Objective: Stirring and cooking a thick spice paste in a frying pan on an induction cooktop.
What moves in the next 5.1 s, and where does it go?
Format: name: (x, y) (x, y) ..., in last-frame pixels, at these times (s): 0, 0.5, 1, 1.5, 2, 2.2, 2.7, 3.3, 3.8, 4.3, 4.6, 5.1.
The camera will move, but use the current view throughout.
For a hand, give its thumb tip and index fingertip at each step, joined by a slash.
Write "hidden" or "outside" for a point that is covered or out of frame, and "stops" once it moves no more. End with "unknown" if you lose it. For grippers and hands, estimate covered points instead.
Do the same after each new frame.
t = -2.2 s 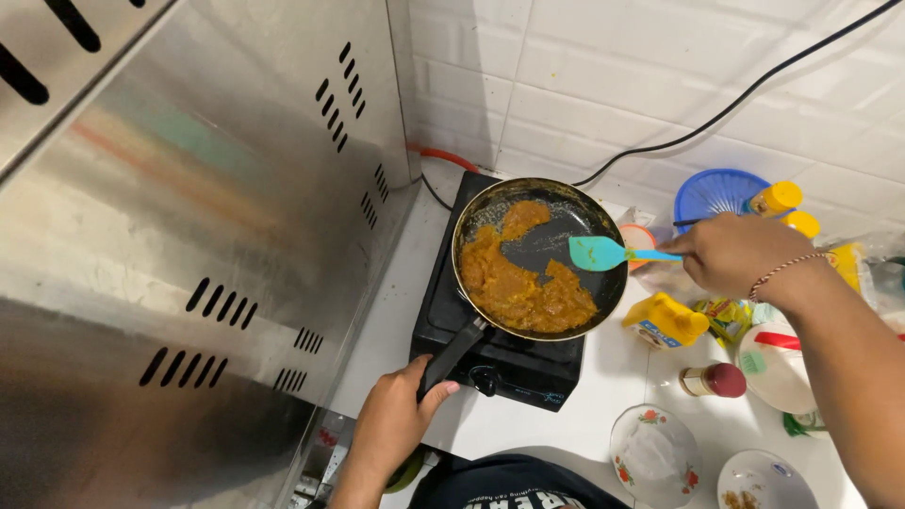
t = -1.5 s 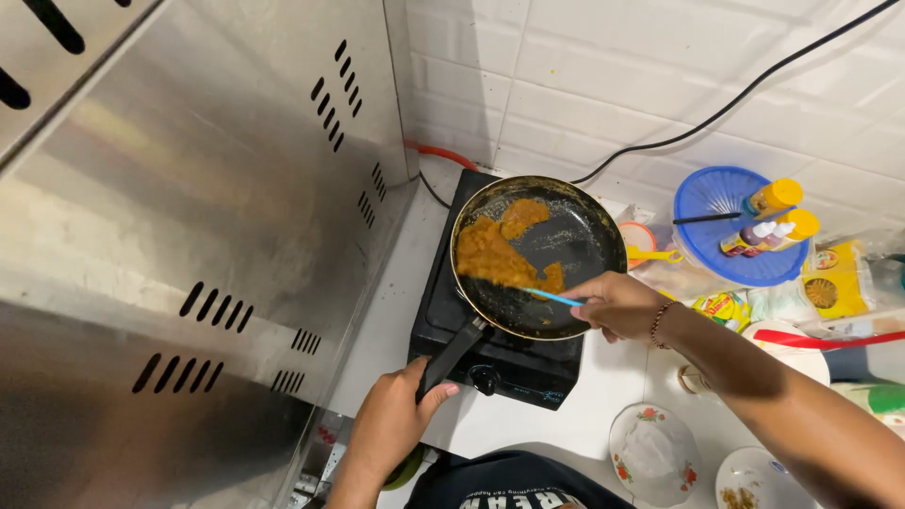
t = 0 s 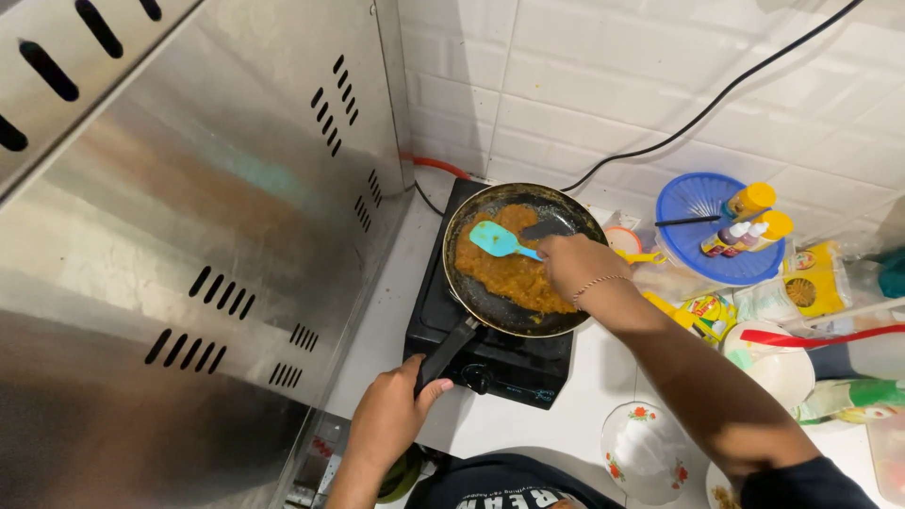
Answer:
turquoise silicone spatula: (512, 246) (574, 242) (522, 222) (595, 229) (529, 299) (518, 262) (522, 237) (549, 272) (559, 232) (539, 214) (545, 259) (499, 270)
right hand: (564, 266)/(543, 270) (632, 258)/(609, 251) (567, 239)/(545, 229) (669, 247)/(629, 238) (560, 319)/(542, 301) (564, 278)/(550, 276) (572, 255)/(543, 252) (600, 270)/(574, 277) (610, 231)/(577, 240) (587, 225)/(555, 217) (615, 262)/(570, 267) (539, 265)/(521, 270)

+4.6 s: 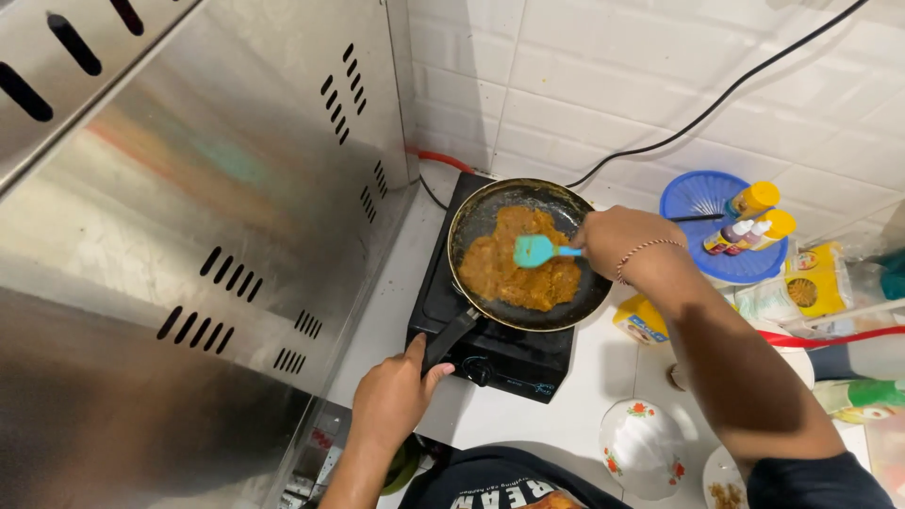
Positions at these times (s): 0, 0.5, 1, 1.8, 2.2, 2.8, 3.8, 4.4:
turquoise silicone spatula: (549, 250) (503, 260) (527, 235) (591, 220) (601, 208) (527, 243) (536, 203) (558, 280)
right hand: (619, 254)/(573, 258) (543, 256)/(525, 261) (592, 235)/(563, 227) (654, 228)/(633, 222) (660, 238)/(626, 210) (626, 245)/(560, 233) (606, 212)/(571, 207) (629, 275)/(600, 274)

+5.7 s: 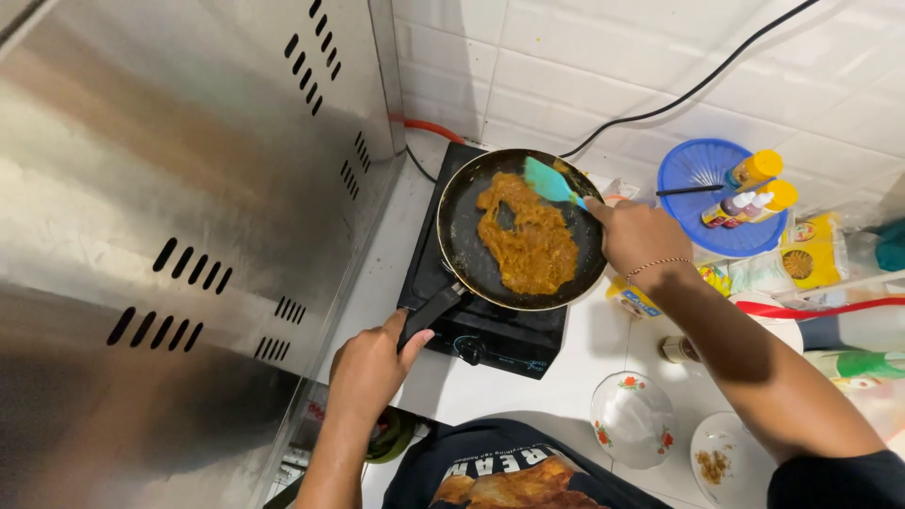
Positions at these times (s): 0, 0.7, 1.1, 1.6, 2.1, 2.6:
turquoise silicone spatula: (559, 188) (552, 190) (526, 202) (527, 215) (521, 215) (525, 230)
right hand: (611, 227)/(586, 211) (605, 218)/(577, 208) (568, 225)/(558, 232) (567, 221)/(560, 225) (567, 234)/(557, 237) (568, 251)/(562, 261)

